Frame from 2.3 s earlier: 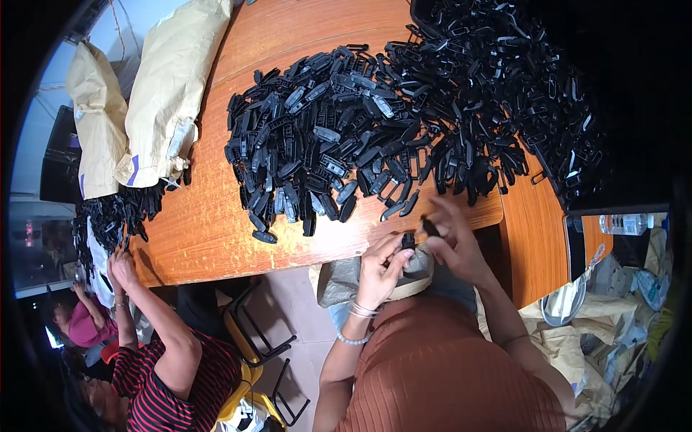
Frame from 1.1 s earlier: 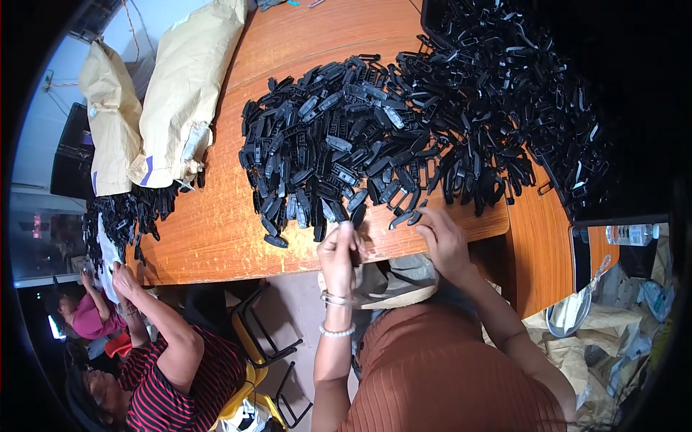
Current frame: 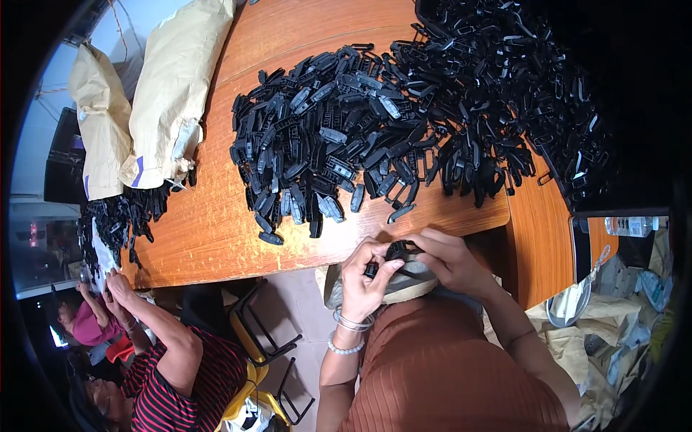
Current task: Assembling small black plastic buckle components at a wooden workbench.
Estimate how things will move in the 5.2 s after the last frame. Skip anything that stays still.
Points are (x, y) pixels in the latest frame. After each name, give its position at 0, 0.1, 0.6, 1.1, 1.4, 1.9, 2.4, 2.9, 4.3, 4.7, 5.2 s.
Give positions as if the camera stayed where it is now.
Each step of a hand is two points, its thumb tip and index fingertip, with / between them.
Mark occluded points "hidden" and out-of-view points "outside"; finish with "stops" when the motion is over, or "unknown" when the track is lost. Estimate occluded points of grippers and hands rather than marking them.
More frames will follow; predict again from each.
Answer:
black buckle body: (357, 198) (357, 198) (357, 198) (357, 198) (355, 200) (385, 247) (388, 250) (407, 247) hidden hidden hidden
black buckle loop frame: (401, 213) (401, 213) (401, 213) (404, 211) (422, 218) (406, 239) (403, 249) (415, 245) hidden hidden hidden
black buckle body: hidden hidden hidden hidden hidden hidden hidden hidden (361, 197) (397, 239) (401, 244)
black buckle loop frame: hidden hidden hidden hidden hidden hidden hidden hidden (427, 194) (438, 225) (414, 245)
left hand: (399, 261)/(389, 253) (400, 261)/(390, 254) (393, 256)/(391, 242) (390, 262)/(384, 251) (358, 209)/(353, 197) (388, 256)/(390, 240) (392, 256)/(390, 248) (392, 249)/(394, 237) (384, 190)/(370, 186) (405, 250)/(402, 233) (405, 252)/(404, 237)
right hand: (419, 258)/(409, 236) (419, 260)/(408, 238) (415, 258)/(406, 240) (407, 231)/(403, 221) (418, 228)/(424, 215) (418, 247)/(403, 229) (412, 263)/(401, 238) (419, 254)/(408, 240) (427, 205)/(432, 194) (436, 243)/(429, 216) (422, 255)/(411, 232)

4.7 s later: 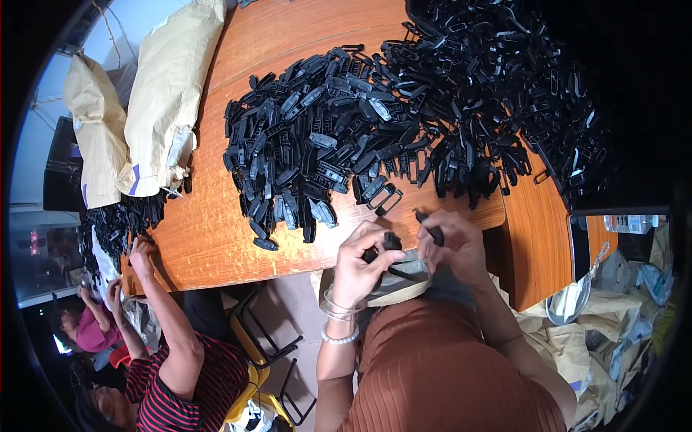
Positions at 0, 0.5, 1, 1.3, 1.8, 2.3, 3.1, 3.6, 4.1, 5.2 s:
black buckle body: (390, 242) (393, 248) (392, 260) (392, 264) hidden hidden hidden hidden hidden hidden
black buckle loop frame: (430, 228) (407, 248) (403, 260) (404, 265) hidden hidden hidden hidden hidden hidden
black buckle body: hidden hidden (325, 214) (325, 214) (321, 219) (360, 227) (383, 251) (381, 266) hidden hidden
black buckle loop frame: (388, 202) (388, 202) (388, 202) (388, 202) (397, 211) (410, 217) (394, 253) (392, 267) hidden hidden
black buckle body: hidden hidden hidden hidden hidden (304, 230) (304, 230) (304, 230) (297, 239) (369, 264)
black buckle loop frame: hidden hidden hidden (379, 195) (379, 195) (379, 195) (379, 195) (379, 195) (385, 198) (386, 261)
left hand: (398, 253)/(395, 236) (397, 256)/(396, 240) (385, 262)/(388, 248) (377, 262)/(389, 252) (331, 212)/(319, 216) (364, 238)/(358, 227) (391, 260)/(384, 243) (380, 268)/(383, 255) (305, 224)/(301, 243) (372, 272)/(364, 256)
right hand: (429, 246)/(421, 219) (415, 258)/(403, 235) (409, 263)/(402, 246) (411, 267)/(401, 258) (390, 220)/(399, 209) (413, 224)/(407, 203) (401, 264)/(391, 240) (403, 263)/(398, 257) (380, 216)/(386, 207) (397, 263)/(379, 243)

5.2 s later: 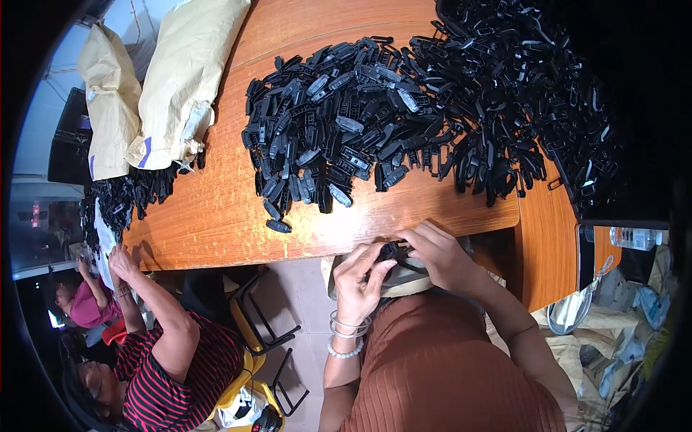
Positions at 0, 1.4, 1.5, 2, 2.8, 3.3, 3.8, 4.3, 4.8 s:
black buckle body: hidden (394, 192) (392, 193) (402, 231) (402, 246) hidden hidden hidden hidden
black buckle loop frame: hidden hidden hidden (422, 230) (415, 246) hidden hidden hidden hidden
black buckle loop frame: hidden (420, 189) (417, 189) (416, 189) (416, 189) (416, 189) (413, 192) (432, 225) (429, 234)
black buckle body: hidden hidden hidden (376, 178) (376, 178) (376, 178) (376, 174) (412, 228) (414, 233)
left hand: (388, 261)/(381, 244) (395, 199)/(387, 193) (394, 203)/(386, 197) (405, 244)/(400, 230) (403, 250)/(405, 237) (398, 269)/(395, 258) (380, 192)/(378, 185) (412, 242)/(408, 222) (417, 246)/(414, 236)
right hand: (414, 253)/(399, 231) (431, 211)/(427, 198) (431, 212)/(428, 200) (425, 238)/(411, 218) (420, 255)/(413, 232) (418, 258)/(412, 257) (417, 197)/(420, 188) (435, 235)/(423, 213) (433, 250)/(427, 224)

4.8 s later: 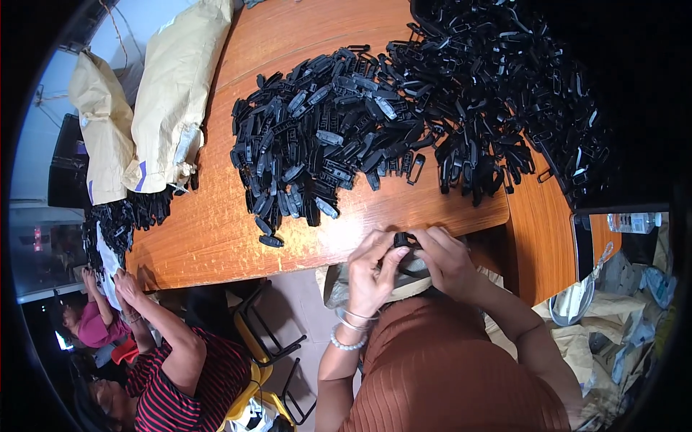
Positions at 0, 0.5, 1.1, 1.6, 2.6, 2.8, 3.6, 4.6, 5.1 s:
black buckle loop frame: (415, 168) (415, 168) (418, 193) (429, 225) (407, 238) (412, 240) hidden hidden hidden
black buckle body: hidden hidden (393, 159) (400, 233) (394, 238) (401, 239) hidden hidden hidden
black buckle body: hidden hidden hidden hidden hidden hidden (365, 190) (389, 224) (389, 229)
black buckle loop frame: hidden hidden hidden hidden hidden hidden (410, 178) (404, 214) (403, 231)
left hand: (405, 252)/(402, 241) (373, 232)/(394, 230) (394, 165)/(384, 161) (402, 244)/(399, 227) (403, 241)/(403, 228) (398, 238)/(406, 230) (363, 189)/(363, 202) (391, 234)/(384, 217) (394, 237)/(388, 221)
right hand: (421, 254)/(412, 230) (418, 236)/(411, 232) (424, 206)/(425, 198) (420, 242)/(417, 219) (419, 246)/(409, 225) (419, 246)/(411, 237) (419, 182)/(415, 170) (416, 225)/(397, 198) (410, 244)/(402, 220)

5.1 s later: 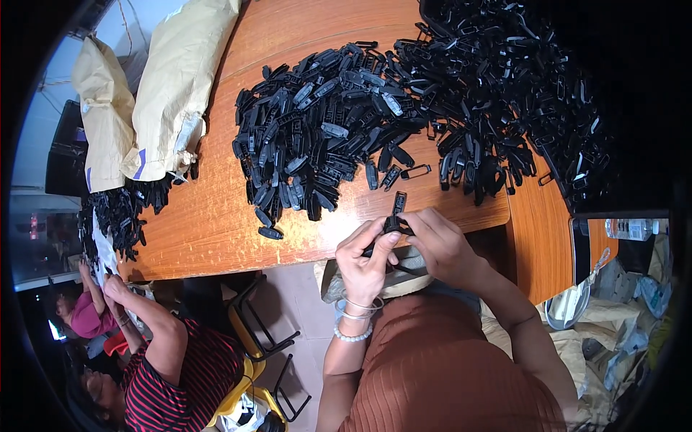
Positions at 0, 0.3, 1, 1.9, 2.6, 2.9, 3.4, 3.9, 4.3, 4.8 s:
black buckle body: (399, 202) (399, 202) (399, 202) (401, 221) (410, 232) hidden hidden hidden hidden hidden
black buckle loop frame: (415, 172) (415, 172) (415, 172) (418, 221) (423, 234) hidden hidden hidden hidden hidden
black buckle body: hidden hidden hidden (391, 183) (391, 183) (391, 183) (395, 196) (401, 222) (403, 223) (400, 240)
black buckle loop frame: hidden hidden hidden hidden hidden (452, 155) (425, 187) (422, 218) (417, 225) (413, 243)
left hand: (396, 233)/(391, 216) (396, 240)/(395, 222) (401, 263)/(394, 249) (401, 232)/(393, 216) (400, 234)/(406, 220) (370, 182)/(381, 192) (389, 204)/(387, 194) (401, 237)/(397, 218) (410, 234)/(407, 220) (396, 246)/(403, 234)
right hand: (412, 240)/(406, 215) (409, 245)/(402, 221) (429, 217)/(423, 210) (425, 231)/(413, 212) (426, 237)/(415, 220) (454, 174)/(447, 162) (426, 199)/(422, 178) (423, 228)/(411, 208) (418, 238)/(413, 216) (423, 242)/(412, 234)

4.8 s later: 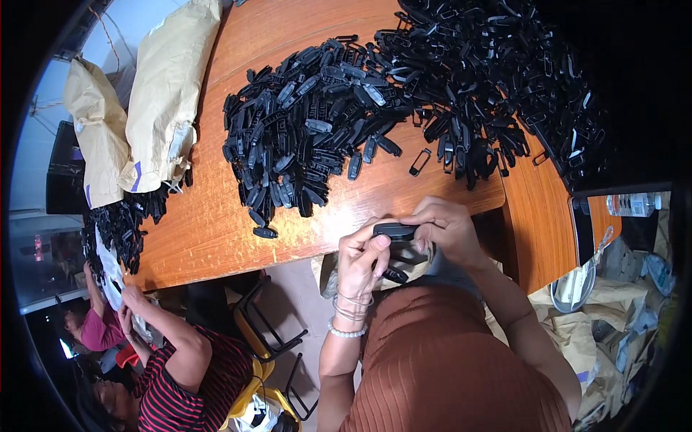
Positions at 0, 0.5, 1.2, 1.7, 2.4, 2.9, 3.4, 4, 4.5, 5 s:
black buckle body: (388, 146) (387, 146) (397, 197) (401, 213) (404, 215) (394, 196) (390, 189) hidden hidden hidden
black buckle loop frame: (419, 162) (419, 164) (424, 190) (426, 207) (419, 212) (409, 192) (405, 182) hidden hidden hidden
black buckle body: hidden hidden hidden hidden hidden hidden hidden hidden (394, 166) (393, 181)
black buckle loop frame: hidden hidden hidden hidden hidden hidden hidden hidden (421, 117) (421, 145)
left hand: (388, 237)/(395, 224) (388, 176)/(392, 155) (404, 212)/(398, 185) (406, 227)/(402, 208) (407, 225)/(403, 203) (388, 207)/(397, 190) (379, 195)/(391, 185) (392, 156)/(391, 131) (406, 169)/(393, 159) (400, 184)/(389, 189)
right hand: (416, 231)/(403, 223) (429, 170)/(424, 161) (437, 197)/(420, 173) (439, 213)/(419, 191) (424, 223)/(414, 201) (415, 211)/(406, 194) (416, 188)/(412, 180) (387, 79)/(384, 65) (426, 134)/(419, 128) (434, 139)/(431, 134)

